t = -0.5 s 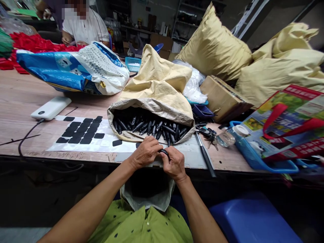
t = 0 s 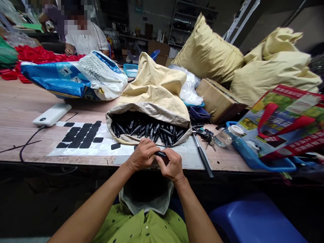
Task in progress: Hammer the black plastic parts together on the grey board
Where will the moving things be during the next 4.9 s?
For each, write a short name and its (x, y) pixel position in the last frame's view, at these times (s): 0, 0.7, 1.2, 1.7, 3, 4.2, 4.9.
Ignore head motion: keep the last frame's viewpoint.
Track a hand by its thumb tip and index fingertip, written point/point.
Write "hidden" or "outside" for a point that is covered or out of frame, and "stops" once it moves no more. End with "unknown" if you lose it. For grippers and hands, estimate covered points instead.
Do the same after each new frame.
small hammer with black grip: (200, 151) (200, 151) (200, 151) (200, 151) (200, 151) hidden (167, 164)
right hand: (157, 157)/(160, 157) (159, 154)/(160, 157) (159, 154)/(162, 156) (159, 154)/(162, 155) (166, 153)/(165, 150) unknown

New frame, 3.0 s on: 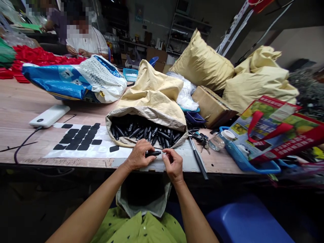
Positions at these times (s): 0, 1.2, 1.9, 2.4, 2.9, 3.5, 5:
small hammer with black grip: (196, 153) hidden (164, 166) (199, 153) (198, 151) (197, 152) (178, 156)
black plastic part: (153, 154) (152, 157) (153, 157) (153, 158) (157, 194) hidden hidden
black plastic part: hidden hidden hidden hidden hidden (133, 130) (153, 156)
left hand: (155, 157)/(154, 154) (153, 160)/(153, 157) (154, 160)/(153, 157) (154, 160)/(153, 156) (154, 198)/(156, 193) (136, 133)/(134, 131) (153, 159)/(154, 155)

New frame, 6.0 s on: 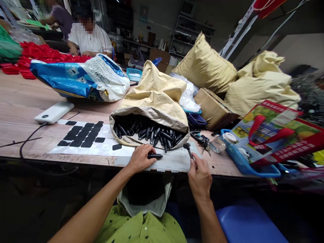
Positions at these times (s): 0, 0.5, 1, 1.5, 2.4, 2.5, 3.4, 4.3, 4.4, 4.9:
small hammer with black grip: (191, 156) (196, 152) (196, 148) (201, 155) stops
left hand: (154, 158)/(154, 154) (155, 157)/(155, 154) (155, 152)/(155, 155) (155, 155)/(156, 155) (153, 154)/(156, 153) (153, 154)/(156, 154) (147, 198)/(152, 191) (144, 125)/(140, 121) (143, 128)/(140, 121) (140, 136)/(138, 135)
right hand: (193, 160)/(192, 152) (197, 155)/(197, 150) (197, 149)/(197, 145) (160, 162)/(161, 155) (155, 155)/(157, 159) (155, 155)/(157, 159) (174, 151)/(168, 157) (170, 150)/(166, 158) stops

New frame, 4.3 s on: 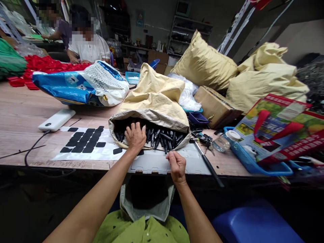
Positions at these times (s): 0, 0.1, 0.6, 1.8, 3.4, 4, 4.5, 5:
small hammer with black grip: (203, 155) (203, 155) (203, 155) (196, 155) hidden (201, 148) stops
black plastic part: hidden hidden (139, 138) (157, 159) (156, 158) (157, 158) hidden hidden
left hand: (144, 127)/(139, 124) (143, 131)/(140, 124) (141, 139)/(138, 138) (158, 161)/(157, 158) (158, 161)/(158, 158) (158, 157)/(157, 158) (155, 198)/(157, 196) (155, 156)/(154, 155)
right hand: (171, 152)/(167, 160) (171, 152)/(167, 161) (170, 153)/(168, 161) (191, 166)/(188, 157) unknown

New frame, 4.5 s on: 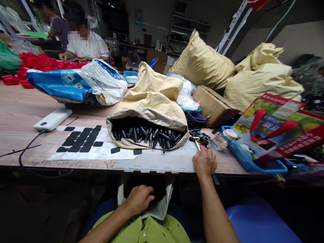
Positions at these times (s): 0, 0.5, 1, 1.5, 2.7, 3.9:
small hammer with black grip: (198, 148) (199, 148) (198, 148) (199, 149) (201, 155) (201, 155)
left hand: (153, 197)/(155, 195) (152, 155)/(152, 154) (143, 134)/(146, 131) (157, 161)/(155, 156) (153, 158)/(157, 157) (152, 156)/(155, 156)
right hand: (201, 152)/(201, 147) (201, 152)/(201, 147) (201, 152)/(201, 147) (200, 152)/(200, 147) (156, 159)/(158, 162) (157, 157)/(157, 161)

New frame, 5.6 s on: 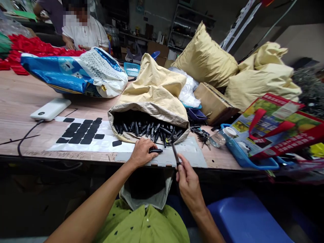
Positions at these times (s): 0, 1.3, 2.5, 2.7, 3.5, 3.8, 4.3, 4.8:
small hammer with black grip: hidden (201, 151) (200, 143) (200, 143) (199, 143) (204, 144) (166, 155) (165, 160)
black plastic part: hidden hidden hidden (136, 128) (157, 149) (156, 149) stops
left hand: (157, 153)/(156, 149) (156, 151)/(157, 148) (151, 158)/(152, 158) (139, 131)/(136, 132) (153, 151)/(154, 148) stops

